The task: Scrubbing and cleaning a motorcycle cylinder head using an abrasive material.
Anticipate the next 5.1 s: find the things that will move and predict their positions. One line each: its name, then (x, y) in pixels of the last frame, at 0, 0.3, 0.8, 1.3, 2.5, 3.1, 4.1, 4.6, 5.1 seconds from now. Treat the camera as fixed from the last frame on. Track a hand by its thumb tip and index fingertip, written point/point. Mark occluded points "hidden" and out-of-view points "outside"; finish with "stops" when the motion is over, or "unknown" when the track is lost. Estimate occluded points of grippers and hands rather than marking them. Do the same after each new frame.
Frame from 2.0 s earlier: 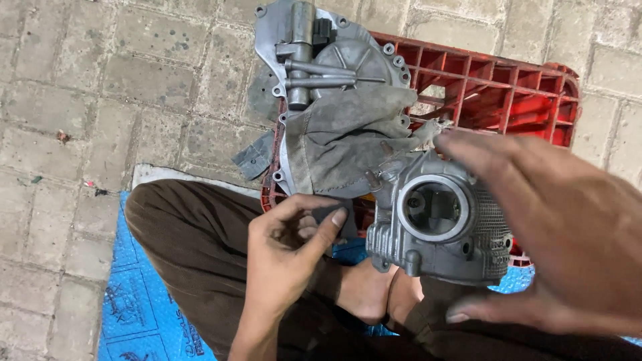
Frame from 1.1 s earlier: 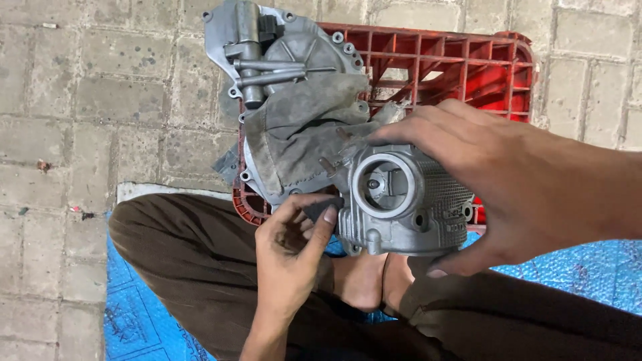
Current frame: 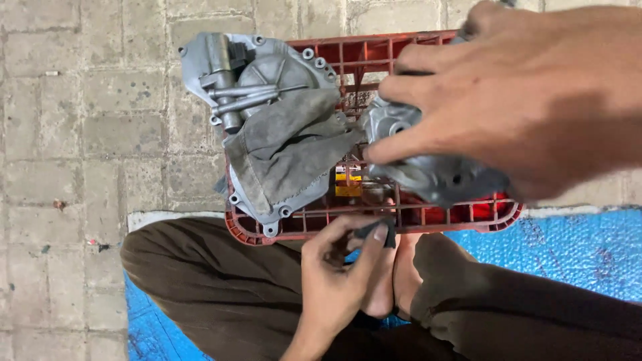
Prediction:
grey aluminium cylinder head: (441, 140) (442, 119) (477, 103) (477, 103) (492, 105) (498, 96) (530, 62) (535, 53) (575, 30)
small dark sandpaper piece: (377, 232) (369, 238) (391, 228) (512, 162) (535, 107) (536, 118) hidden hidden hidden
left hand: (379, 238)/(383, 228) (371, 243)/(374, 235) (393, 237)/(398, 216) (382, 181)/(381, 154) (376, 131)/(371, 105) (413, 144)/(387, 102) (403, 166)/(427, 130) (408, 154)/(431, 127) (417, 135)/(441, 119)
right hand: (529, 153)/(384, 152) (541, 176)/(383, 157) unknown

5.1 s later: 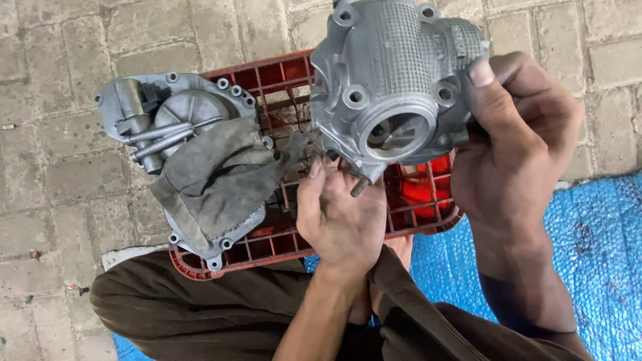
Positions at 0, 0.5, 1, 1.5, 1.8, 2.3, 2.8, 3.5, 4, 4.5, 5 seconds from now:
grey aluminium cylinder head: (393, 75) (390, 73) (385, 82) (380, 103) (380, 104) (386, 95) (384, 94) (403, 67) (399, 70) stops
left hand: (321, 170)/(338, 152) (312, 165)/(335, 137) (295, 151)/(336, 125) (304, 154)/(335, 132) (306, 153)/(328, 132) (307, 158)/(336, 127) (298, 150)/(325, 131) (359, 147)/(353, 142) (360, 147)/(335, 124) (363, 139)/(351, 105) (360, 134)/(343, 104)
right hand: (481, 73)/(472, 109) (477, 71)/(470, 110) (462, 90)/(460, 118) (444, 120)/(456, 143) (443, 123)/(454, 148) (459, 105)/(461, 130) (472, 101)/(472, 128) (499, 44)/(489, 73) (494, 46)/(486, 75) (493, 46)/(489, 79) (484, 51)/(480, 83)

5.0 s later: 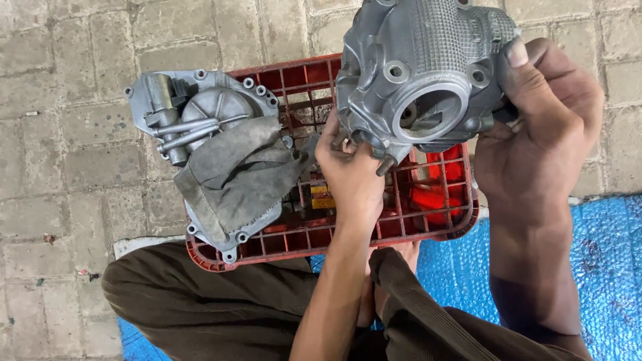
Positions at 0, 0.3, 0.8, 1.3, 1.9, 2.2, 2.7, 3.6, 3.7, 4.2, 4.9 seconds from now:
grey aluminium cylinder head: (423, 70) (421, 71) (422, 70) (427, 75) (429, 77) (432, 77) (423, 71) (429, 63) (426, 67) (417, 77) (415, 81)
small dark sandpaper piece: (506, 111) (502, 111) (503, 112) (510, 113) (510, 112) (514, 113) (509, 110) (518, 90) (514, 98) (516, 77) hidden
left hand: (379, 135)/(364, 103) (384, 134)/(376, 114) (389, 142)/(376, 131) (368, 157)/(360, 148) (227, 203)/(223, 188) (232, 207)/(220, 181) (370, 171)/(356, 138) (391, 135)/(385, 123) (390, 132)/(386, 117) (392, 137)/(381, 134) (384, 140)/(380, 137)
right hand: (517, 55)/(511, 87) (514, 58)/(507, 91) (516, 56)/(509, 90) (526, 52)/(512, 81) (526, 58)/(518, 80) (528, 56)/(520, 78) (522, 47)/(513, 78) (532, 27)/(517, 62) (528, 35)/(514, 68) (489, 55)/(493, 57) (452, 27)/outside

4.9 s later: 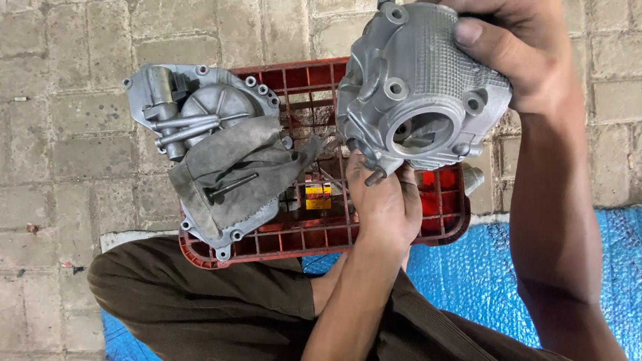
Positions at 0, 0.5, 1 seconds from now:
right hand: (462, 38)/(434, 5) (481, 17)/(474, 23) (443, 114)/(528, 64)

